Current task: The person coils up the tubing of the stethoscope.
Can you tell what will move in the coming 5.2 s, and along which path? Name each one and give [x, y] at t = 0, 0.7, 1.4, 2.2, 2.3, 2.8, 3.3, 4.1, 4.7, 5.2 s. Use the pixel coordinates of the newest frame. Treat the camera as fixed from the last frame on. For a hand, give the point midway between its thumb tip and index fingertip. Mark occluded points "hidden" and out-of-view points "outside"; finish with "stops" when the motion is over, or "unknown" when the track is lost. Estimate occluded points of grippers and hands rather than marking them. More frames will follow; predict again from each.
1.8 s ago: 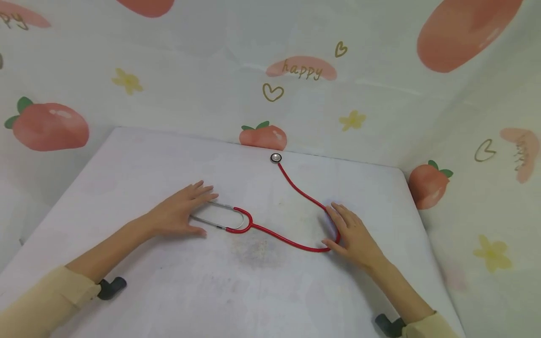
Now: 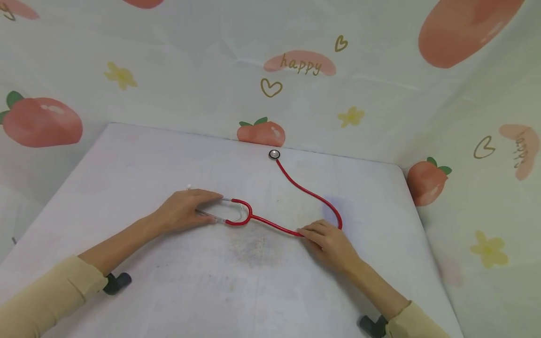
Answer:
red stethoscope: [253, 216] [255, 207] [259, 207] [275, 220] [277, 221] [277, 218] [281, 215] [282, 222] [276, 214] [265, 198]
left hand: [214, 211] [217, 207] [222, 207] [236, 215] [238, 216] [241, 212] [243, 204] [253, 219] [244, 217] [235, 208]
right hand: [300, 238] [306, 221] [304, 204] [289, 188] [286, 186] [274, 183] [262, 184] [252, 192] [257, 194] [275, 181]

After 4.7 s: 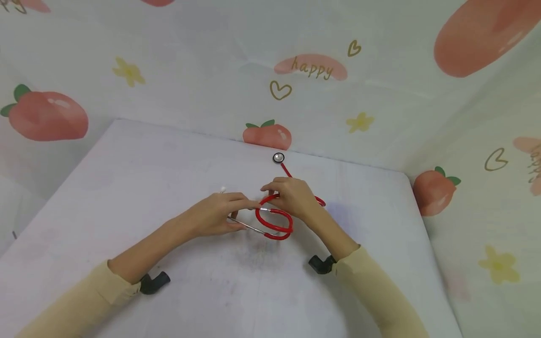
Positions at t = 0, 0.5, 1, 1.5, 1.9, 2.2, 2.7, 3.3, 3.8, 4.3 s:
red stethoscope: [281, 219] [271, 202] [264, 191] [260, 187] [258, 186] [257, 187] [256, 189] [253, 192] [249, 191] [249, 192]
left hand: [248, 221] [240, 211] [232, 199] [227, 191] [226, 186] [227, 186] [227, 187] [229, 190] [231, 189] [231, 195]
right hand: [262, 197] [281, 185] [287, 181] [277, 198] [274, 210] [272, 216] [269, 220] [257, 220] [255, 210] [260, 192]

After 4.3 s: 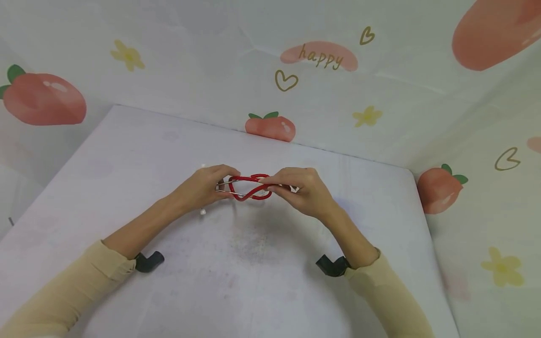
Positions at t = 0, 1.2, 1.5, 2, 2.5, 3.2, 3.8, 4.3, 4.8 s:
red stethoscope: [251, 187] [256, 191] [257, 190] [259, 189] [258, 192] [251, 171] [245, 167] stops
left hand: [232, 189] [240, 194] [242, 192] [244, 190] [242, 190] [234, 173] [228, 169] stops
right hand: [263, 188] [266, 148] [264, 148] [254, 156] [251, 166] [255, 174] [257, 187] [258, 194] [257, 202]

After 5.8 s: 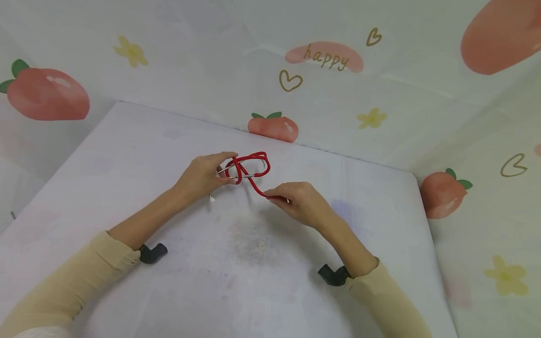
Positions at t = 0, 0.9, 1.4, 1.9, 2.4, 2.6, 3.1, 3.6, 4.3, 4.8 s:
red stethoscope: [246, 168] [252, 179] [259, 188] [263, 190] [264, 191] [265, 193] [264, 194] [264, 194] [266, 191] [263, 181]
left hand: [231, 170] [240, 181] [245, 189] [248, 193] [251, 196] [252, 199] [252, 202] [253, 201] [255, 200] [250, 192]
right hand: [265, 201] [260, 192] [264, 181] [266, 170] [263, 167] [263, 167] [260, 169] [259, 171] [267, 174] [272, 177]

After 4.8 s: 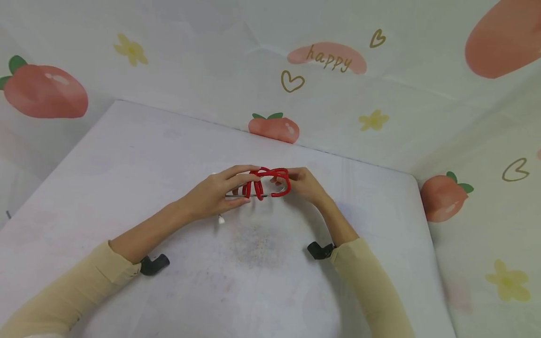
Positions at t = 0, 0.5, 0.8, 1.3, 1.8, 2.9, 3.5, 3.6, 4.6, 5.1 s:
red stethoscope: [264, 182] [260, 173] [259, 172] [259, 172] [254, 163] [254, 164] [259, 170] [259, 170] [265, 175] [265, 176]
left hand: [250, 193] [247, 184] [245, 183] [246, 181] [243, 171] [244, 173] [250, 179] [250, 180] [255, 186] [256, 184]
right hand: [272, 178] [274, 183] [273, 188] [271, 191] [275, 184] [267, 197] [268, 185] [271, 181] [278, 167] [279, 169]

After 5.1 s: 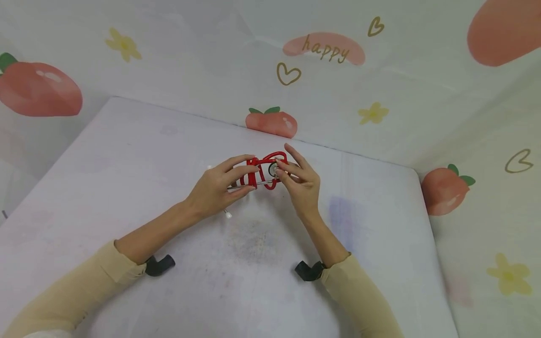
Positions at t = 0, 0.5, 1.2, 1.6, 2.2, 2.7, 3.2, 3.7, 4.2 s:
red stethoscope: [261, 172] [261, 172] [262, 172] [265, 172] [267, 175] [269, 177] [277, 182] [281, 184] [283, 189]
right hand: [276, 165] [273, 171] [274, 170] [280, 169] [281, 165] [283, 179] [291, 183] [301, 185] [302, 191]

